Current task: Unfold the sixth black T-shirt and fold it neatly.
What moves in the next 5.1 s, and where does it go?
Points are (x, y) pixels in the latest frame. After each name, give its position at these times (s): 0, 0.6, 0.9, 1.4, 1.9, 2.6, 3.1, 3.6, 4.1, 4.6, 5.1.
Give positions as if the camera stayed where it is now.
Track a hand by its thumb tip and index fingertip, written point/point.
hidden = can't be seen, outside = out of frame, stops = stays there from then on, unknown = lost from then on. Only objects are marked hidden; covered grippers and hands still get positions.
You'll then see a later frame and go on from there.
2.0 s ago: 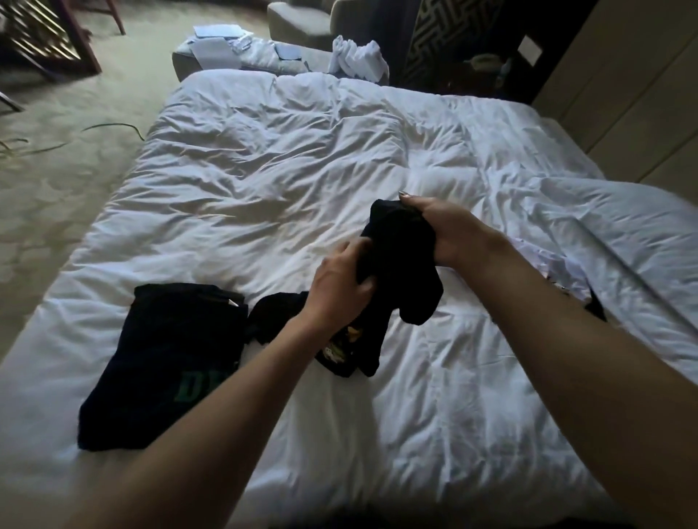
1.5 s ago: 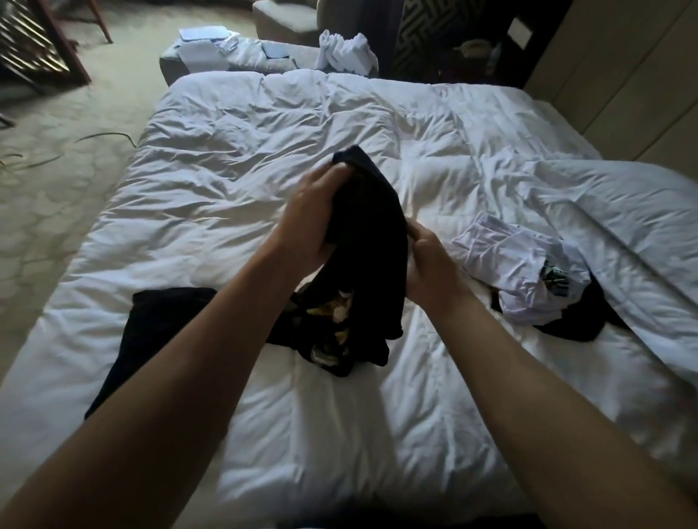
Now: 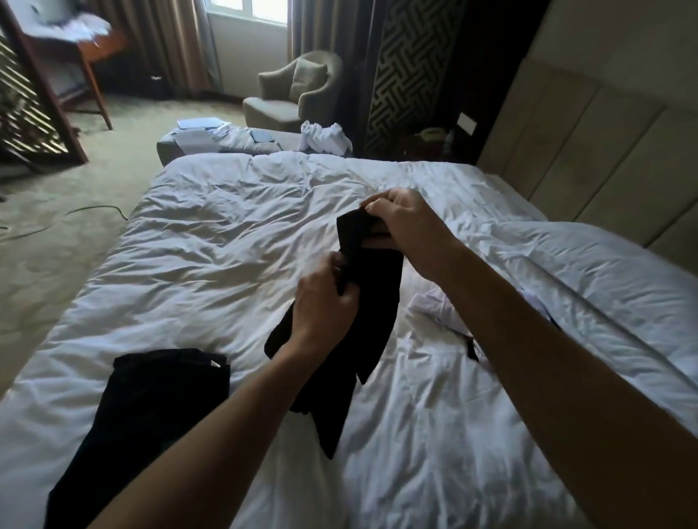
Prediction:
black T-shirt with cartoon print: (347, 349) (340, 352) (361, 404) (340, 419) (343, 391) (329, 361) (327, 295) (327, 327) (321, 348) (319, 359) (321, 354)
left hand: (351, 279)/(347, 261) (296, 187)/(272, 215) (254, 199)/(243, 223) (272, 268)/(259, 281) (246, 250)/(248, 246) (232, 183)/(235, 179) (207, 100)/(216, 116) (282, 241)/(288, 237) (281, 286)/(273, 284) (227, 337)/(221, 340) (205, 295)/(201, 295)
right hand: (365, 209)/(359, 215) (439, 188)/(453, 201) (458, 216)/(447, 222) (456, 270)/(443, 261) (480, 224)/(483, 203) (493, 209)/(500, 199) (516, 126)/(496, 112) (381, 248)/(378, 247) (354, 284)/(365, 280) (400, 341)/(408, 349) (432, 330)/(437, 329)

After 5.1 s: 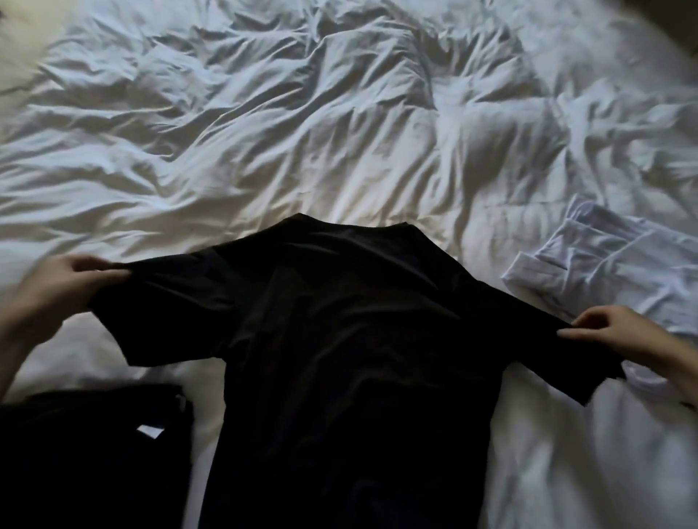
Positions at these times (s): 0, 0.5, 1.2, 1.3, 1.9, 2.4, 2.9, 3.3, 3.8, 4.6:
black T-shirt with cartoon print: (354, 398) (358, 406) (368, 405) (367, 406) (365, 391) (360, 373) (362, 376) (360, 378) (362, 389) (351, 375)
left hand: (126, 279)/(123, 275) (307, 308)/(299, 297) (328, 354)/(313, 376) (339, 344)/(326, 374) (416, 344)/(404, 337) (480, 387)/(465, 367) (449, 340)/(447, 338) (362, 304)/(312, 300) (355, 338)/(335, 305) (283, 265)/(251, 233)
right hand: (563, 342)/(574, 341) (530, 317)/(532, 332) (504, 292)/(506, 316) (461, 286)/(461, 317) (444, 272)/(464, 249) (471, 270)/(469, 282) (471, 265)/(473, 283) (436, 253)/(453, 240) (453, 338)/(465, 325) (411, 269)/(437, 246)

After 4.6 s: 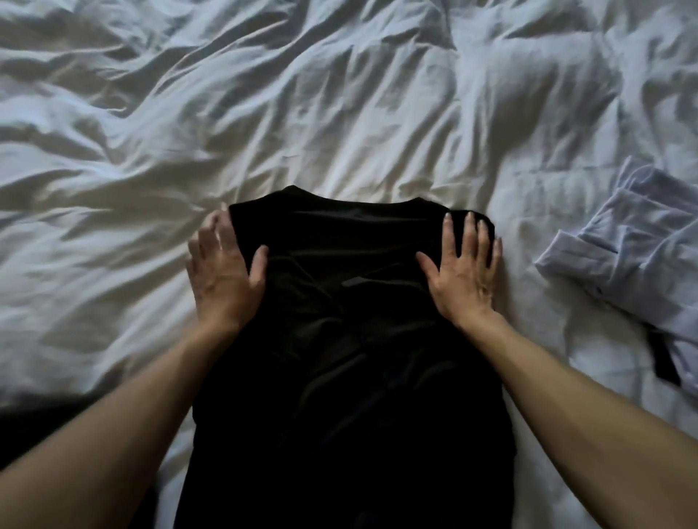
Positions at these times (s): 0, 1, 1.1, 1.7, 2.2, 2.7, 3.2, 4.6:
black T-shirt with cartoon print: (349, 382) (340, 424) (339, 427) (344, 411) (356, 376) (360, 352) (373, 325) (364, 445)
left hand: (264, 249)/(221, 209) (274, 357)/(277, 327) (267, 369)/(266, 337) (277, 376)/(220, 364) (285, 264)/(255, 222) (283, 191)/(260, 197) (318, 158)/(309, 163) outside
right hand: (423, 252)/(455, 223) (326, 304)/(341, 309) (340, 299)/(350, 306) (326, 334)/(354, 301) (411, 285)/(428, 252) (464, 194)/(474, 215) (480, 184)/(480, 193) outside

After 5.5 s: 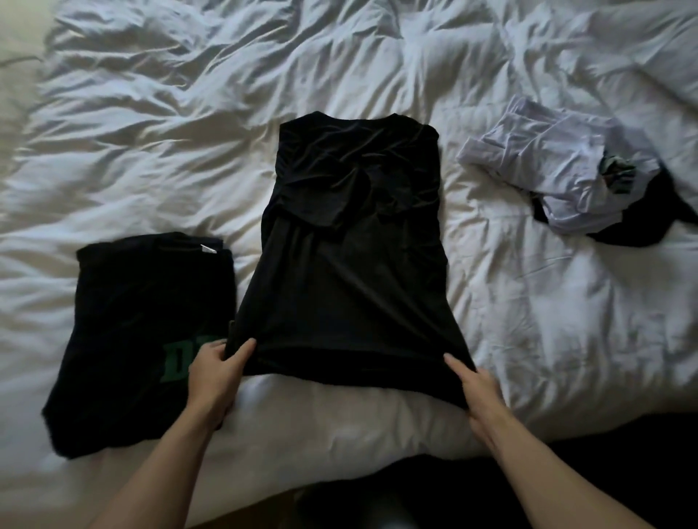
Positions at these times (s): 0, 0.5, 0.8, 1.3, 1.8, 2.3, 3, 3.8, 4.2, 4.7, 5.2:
black T-shirt with cartoon print: (354, 262) (355, 265) (355, 264) (354, 264) (360, 269) (356, 257) (357, 236) (353, 230) (354, 231) (354, 218) (358, 226)
left hand: (253, 338)/(252, 357) (243, 353)/(243, 375) (236, 357)/(235, 377) (269, 363)/(260, 361) (252, 394)/(260, 391) (300, 255)/(275, 233) (310, 191)/(306, 211) (277, 150)/(273, 145) (302, 141)/(286, 133) (301, 106)/(299, 121) (307, 129)/(311, 122)
right hand: (440, 357)/(439, 358) (443, 364)/(448, 366) (453, 368)/(461, 373) (441, 367)/(445, 365) (465, 381)/(471, 400) (407, 264)/(421, 253) (401, 222)/(404, 231) (384, 173)/(405, 143) (407, 147)/(424, 143) (411, 120)/(410, 125) (423, 155)/(429, 150)

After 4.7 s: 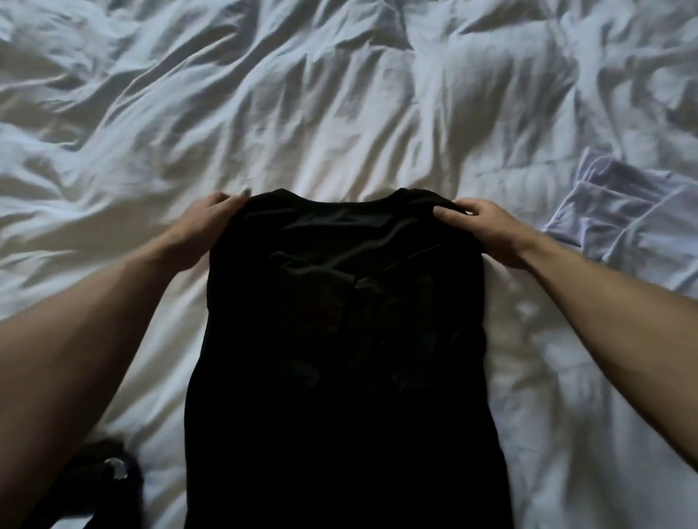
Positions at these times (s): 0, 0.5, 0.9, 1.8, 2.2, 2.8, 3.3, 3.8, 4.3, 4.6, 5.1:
black T-shirt with cartoon print: (344, 393) (348, 476) outside outside outside outside outside outside outside outside outside
left hand: (251, 194)/(250, 216) (244, 298)/(252, 282) outside outside (228, 487)/(194, 475) (173, 424)/(183, 430) (206, 437)/(146, 424) (424, 457)/(406, 405) (508, 464)/(499, 447) (560, 442)/(542, 417) (575, 492)/(544, 444)
right hand: (433, 214)/(432, 220) (461, 302)/(474, 304) outside outside (473, 506)/(522, 478) (505, 441)/(509, 446) (496, 462)/(526, 450) outside outside outside outside

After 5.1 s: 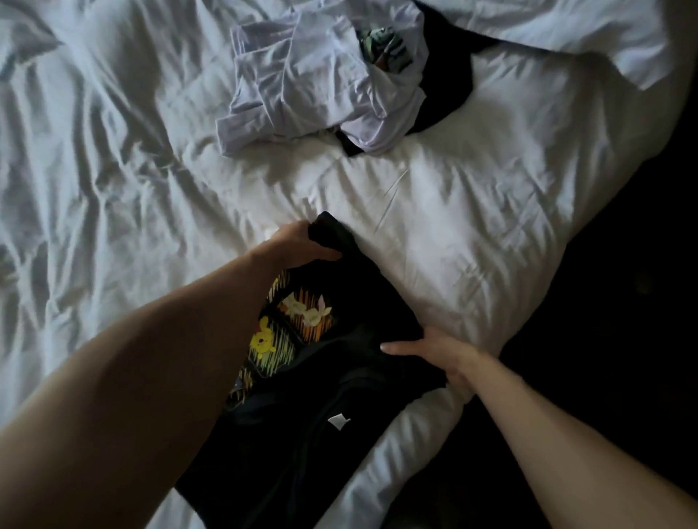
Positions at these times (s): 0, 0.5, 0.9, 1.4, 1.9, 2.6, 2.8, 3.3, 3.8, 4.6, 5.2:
black T-shirt with cartoon print: (300, 371) (307, 375) (339, 334) (361, 312) outside (286, 448) (294, 435) (287, 428) (297, 417) (220, 436) outside
left hand: (340, 257)/(318, 246) (335, 258)/(333, 248) (358, 201)/(353, 188) (299, 139)/(307, 112) (98, 507)/(137, 436) (244, 362)/(241, 349) (243, 353)/(238, 336) (249, 349)/(251, 330) (257, 335)/(239, 337) (119, 453)/(121, 436) outside
right hand: (379, 350)/(381, 335) (389, 353)/(388, 345) (441, 309)/(434, 298) (481, 329)/(469, 299) outside (350, 435)/(357, 427) (360, 423)/(377, 413) (358, 422)/(366, 413) (355, 422)/(394, 424) (283, 386)/(280, 369) outside

